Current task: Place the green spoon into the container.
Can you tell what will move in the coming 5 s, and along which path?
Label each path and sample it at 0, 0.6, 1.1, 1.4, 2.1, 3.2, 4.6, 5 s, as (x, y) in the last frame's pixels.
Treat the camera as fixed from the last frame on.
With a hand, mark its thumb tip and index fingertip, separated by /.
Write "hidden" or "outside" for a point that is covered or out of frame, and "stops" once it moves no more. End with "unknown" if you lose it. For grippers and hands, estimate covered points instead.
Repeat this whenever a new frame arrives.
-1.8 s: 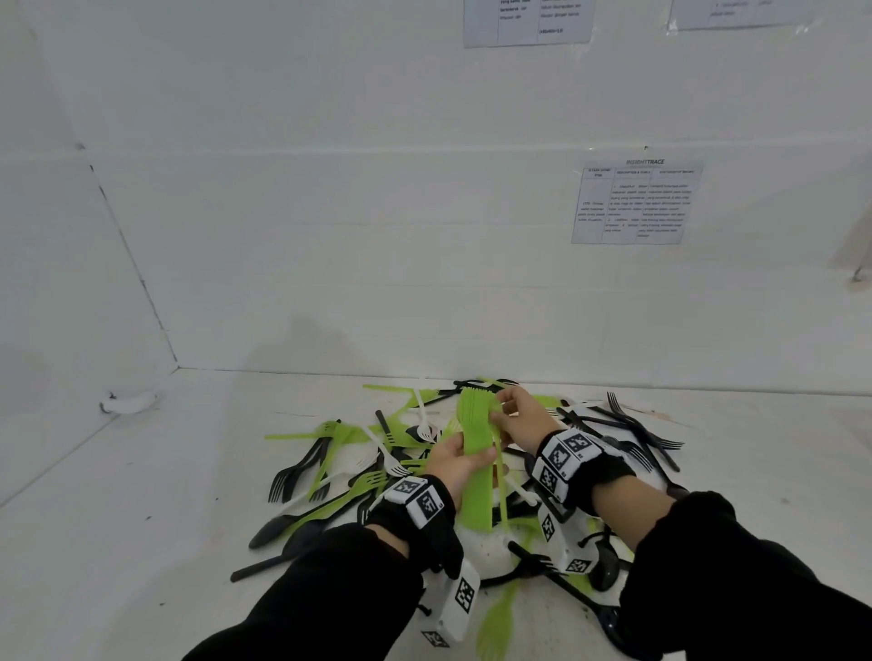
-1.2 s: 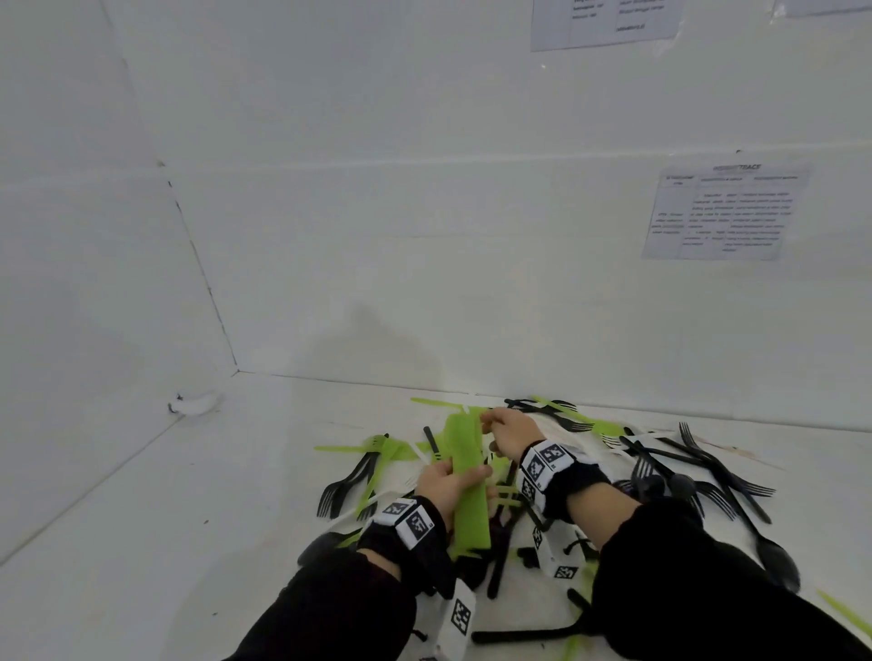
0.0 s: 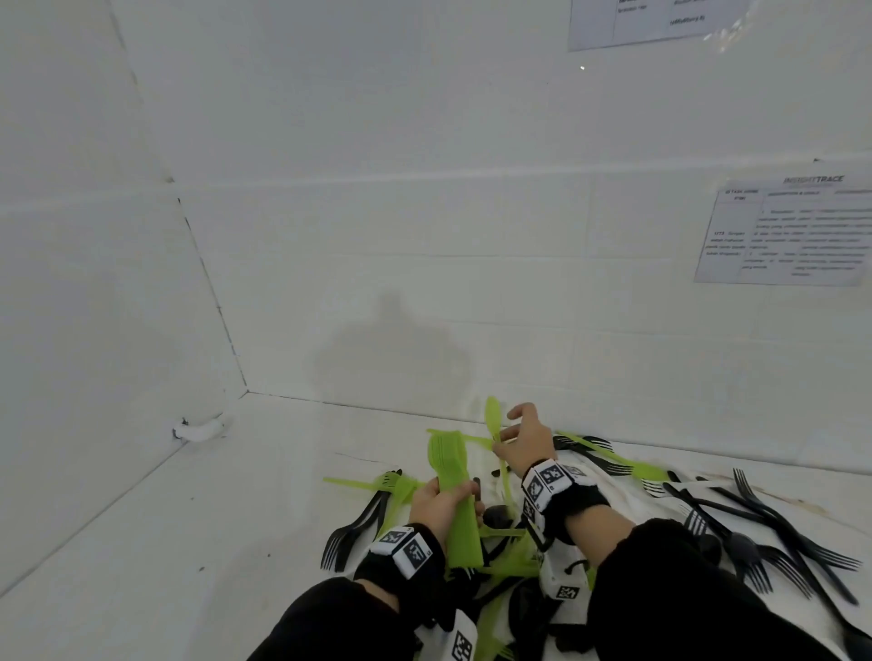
bundle of green plastic spoons: (456, 499) (494, 542) (515, 579) (544, 588) (569, 573) (537, 596) (429, 573) (365, 554)
green plastic spoon: (497, 439) (516, 547) hidden hidden hidden hidden hidden hidden
left hand: (472, 490)/(471, 491) (509, 536)/(509, 521) (539, 573)/(538, 564) (570, 584)/(585, 563) (585, 570)/(587, 555) (569, 594)/(577, 593) (457, 557)/(465, 571) (398, 537)/(395, 540)
right hand: (498, 448)/(509, 421) (498, 511)/(510, 513) (535, 555)/(533, 551) (583, 587)/(560, 553) (710, 640)/(673, 586) (557, 508)/(566, 495) (453, 479)/(451, 462) outside

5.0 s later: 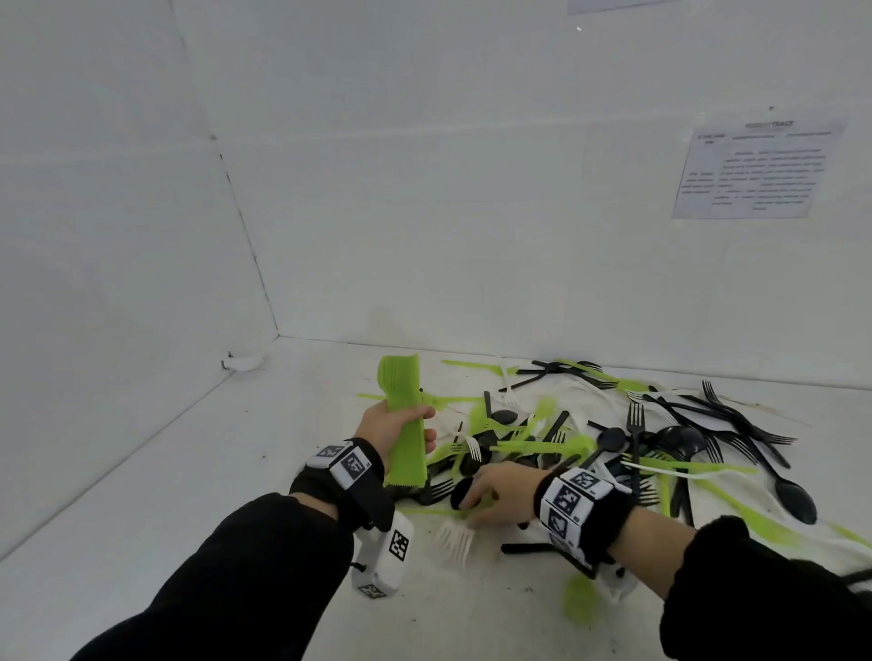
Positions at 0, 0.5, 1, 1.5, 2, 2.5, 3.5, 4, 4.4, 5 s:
bundle of green plastic spoons: (405, 421) (387, 415) (374, 412) (381, 418) (413, 412) (505, 438) (604, 429) (600, 418) (595, 416) (580, 409)
left hand: (430, 409)/(428, 411) (409, 406)/(409, 409) (390, 402)/(390, 402) (403, 409)/(399, 410) (426, 401)/(428, 400) (516, 427)/(520, 429) (613, 417)/(616, 421) (606, 404)/(612, 409) (615, 404)/(616, 410) (608, 405)/(598, 408)
right hand: (470, 517)/(466, 507) (480, 424)/(465, 430) (470, 427)/(479, 426) (490, 383)/(498, 384) (423, 406)/(434, 403) (513, 433)/(527, 432) (618, 424)/(632, 423) (609, 407)/(623, 409) (610, 413)/(619, 414) (626, 387)/(619, 375)

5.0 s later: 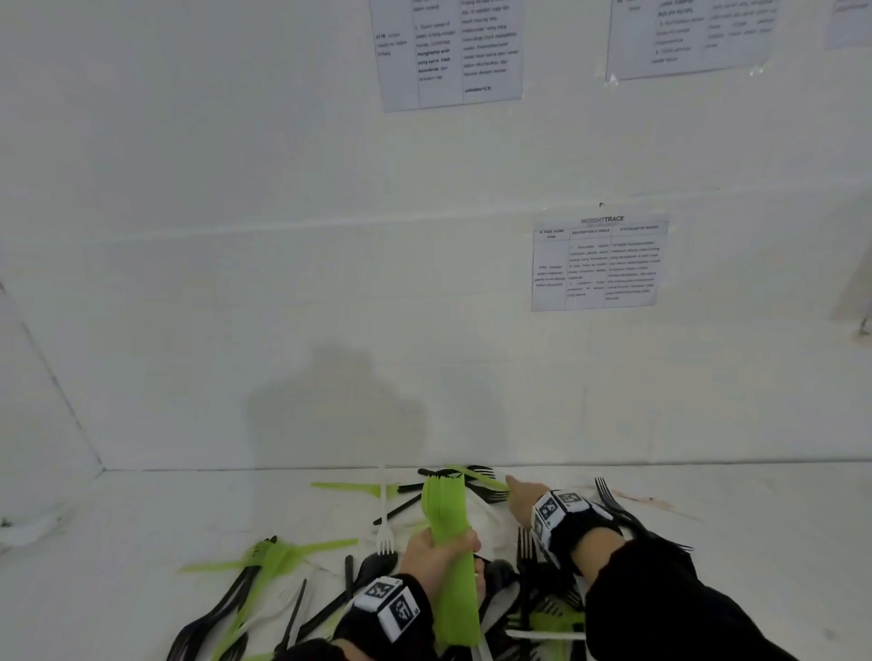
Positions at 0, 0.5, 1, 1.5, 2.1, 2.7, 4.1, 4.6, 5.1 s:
bundle of green plastic spoons: (452, 559) (458, 562) (442, 581) (433, 609) outside outside outside outside outside
green plastic spoon: (488, 481) (500, 494) (561, 475) (459, 594) hidden hidden hidden hidden hidden
left hand: (484, 548)/(474, 553) (485, 544)/(477, 555) (464, 559)/(464, 569) (458, 590)/(457, 581) outside/(461, 630) (489, 633)/(504, 625) outside outside outside
right hand: (517, 498)/(511, 478) (527, 501)/(513, 489) (550, 463)/(556, 455) (453, 562)/(448, 567) (452, 621)/(432, 617) outside/(482, 609) outside outside outside

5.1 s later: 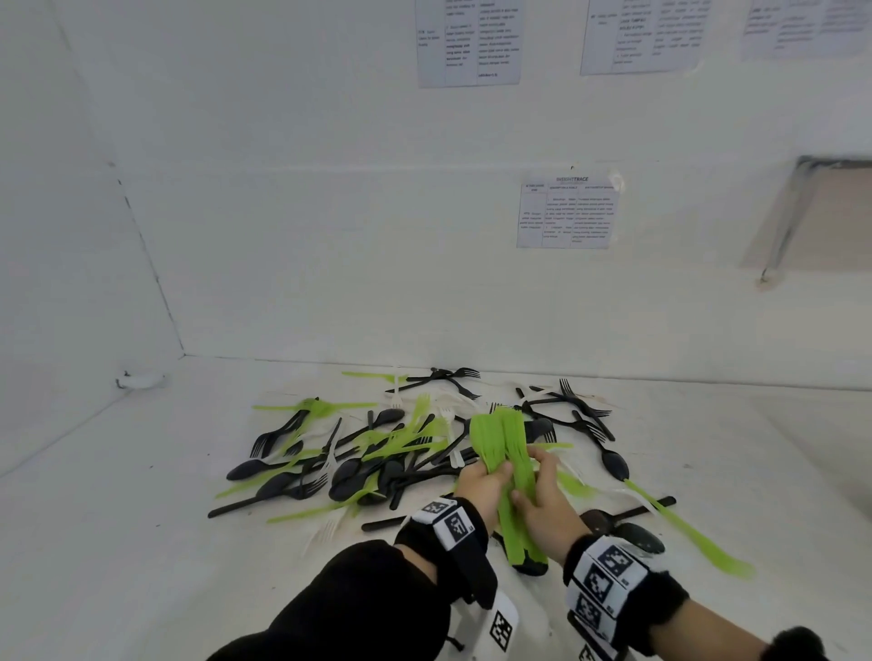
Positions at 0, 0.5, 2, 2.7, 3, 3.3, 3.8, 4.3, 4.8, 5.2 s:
bundle of green plastic spoons: (511, 484) (571, 493) outside outside outside outside outside outside outside outside
left hand: (507, 471)/(521, 463) (570, 482)/(583, 470) outside outside outside outside outside stops
right hand: (513, 491)/(516, 451) (574, 493)/(570, 451) outside outside outside outside outside outside outside outside

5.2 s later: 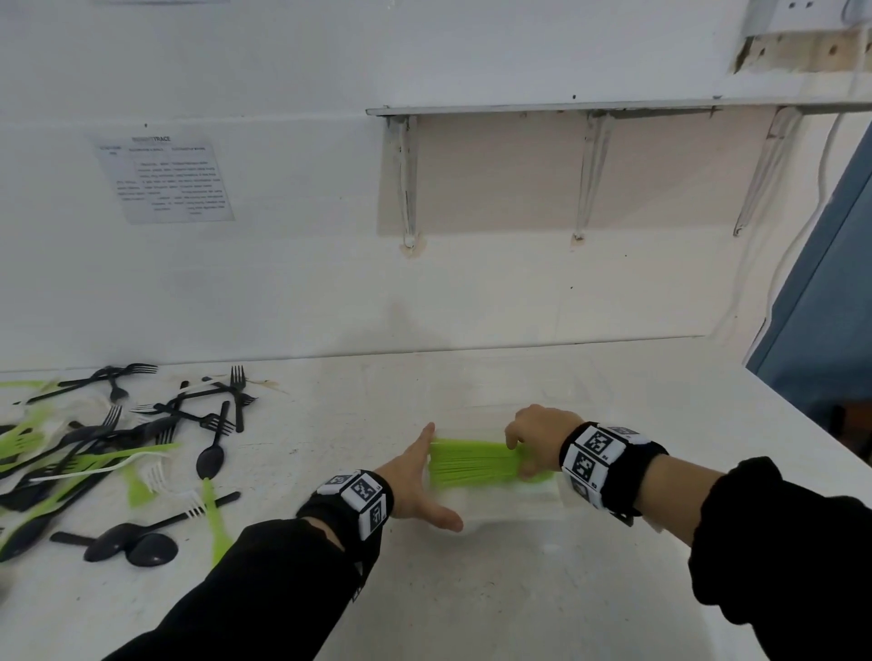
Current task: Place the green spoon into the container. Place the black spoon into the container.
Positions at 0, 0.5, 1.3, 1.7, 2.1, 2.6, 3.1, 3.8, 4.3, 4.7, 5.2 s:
bundle of green plastic spoons: (488, 463) (487, 464) (485, 459) (486, 461) (489, 461) (488, 460) (461, 466) hidden hidden hidden hidden
black plastic spoon: (214, 448) (214, 448) (214, 448) (214, 448) (214, 448) (214, 448) (214, 448) (205, 453) (175, 386) (96, 401) (35, 399)
bunch of black plastic spoons: hidden hidden hidden hidden hidden hidden hidden hidden (92, 463) (81, 450) (34, 430)
left hand: (462, 522)/(427, 421) (461, 522)/(427, 422) (460, 523)/(427, 420) (461, 522)/(427, 421) (459, 521)/(427, 422) (461, 525)/(424, 421) (362, 460)/(348, 418) (60, 515)/(64, 495) (65, 467)/(91, 448) (61, 396)/(53, 376) (37, 400)/(61, 394)
right hand: (517, 473)/(509, 441) (537, 482)/(521, 448) (534, 479)/(487, 440) (519, 479)/(470, 450) (546, 490)/(545, 444) (542, 475)/(540, 436) (386, 397)/(388, 401) (203, 449)/(204, 449) (151, 410)/(171, 403) (74, 429)/(86, 418) (20, 406)/(35, 399)

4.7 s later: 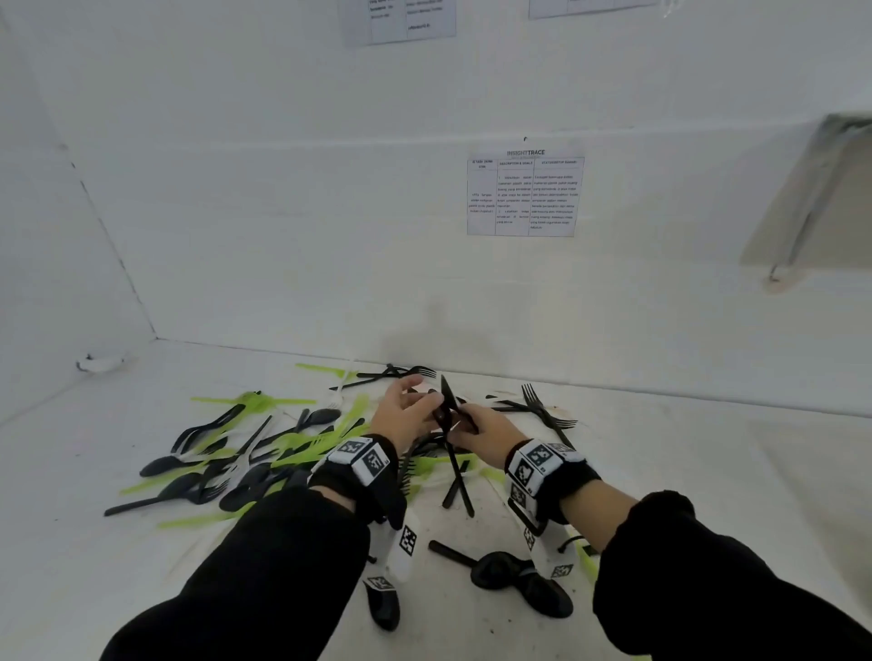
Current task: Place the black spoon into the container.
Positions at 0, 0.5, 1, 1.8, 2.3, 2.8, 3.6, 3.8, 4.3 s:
black plastic spoon: (458, 412) (405, 400) hidden hidden hidden hidden hidden hidden hidden
bunch of black plastic spoons: (454, 461) (408, 430) (398, 417) (378, 397) (380, 398) (378, 399) (416, 419) (419, 425) (412, 434)
black plastic spoon: hidden hidden hidden (472, 430) (463, 410) (461, 400) (419, 392) hidden hidden
black plastic spoon: hidden hidden hidden hidden (468, 396) (472, 367) (431, 353) (435, 362) (418, 414)
left hand: (440, 403)/(427, 381) (410, 401)/(421, 397) (395, 405)/(404, 416) (378, 402)/(386, 404) (379, 407)/(386, 412) (383, 412)/(389, 412) (414, 406)/(425, 410) (415, 412)/(424, 416) (413, 424)/(420, 426)
right hand: (447, 438)/(447, 426) (410, 407)/(406, 400) (400, 420)/(401, 400) (469, 429)/(483, 433) (471, 405)/(484, 404) (475, 384)/(483, 378) (427, 372)/(430, 366) (428, 377)/(434, 375) (421, 419)/(415, 435)

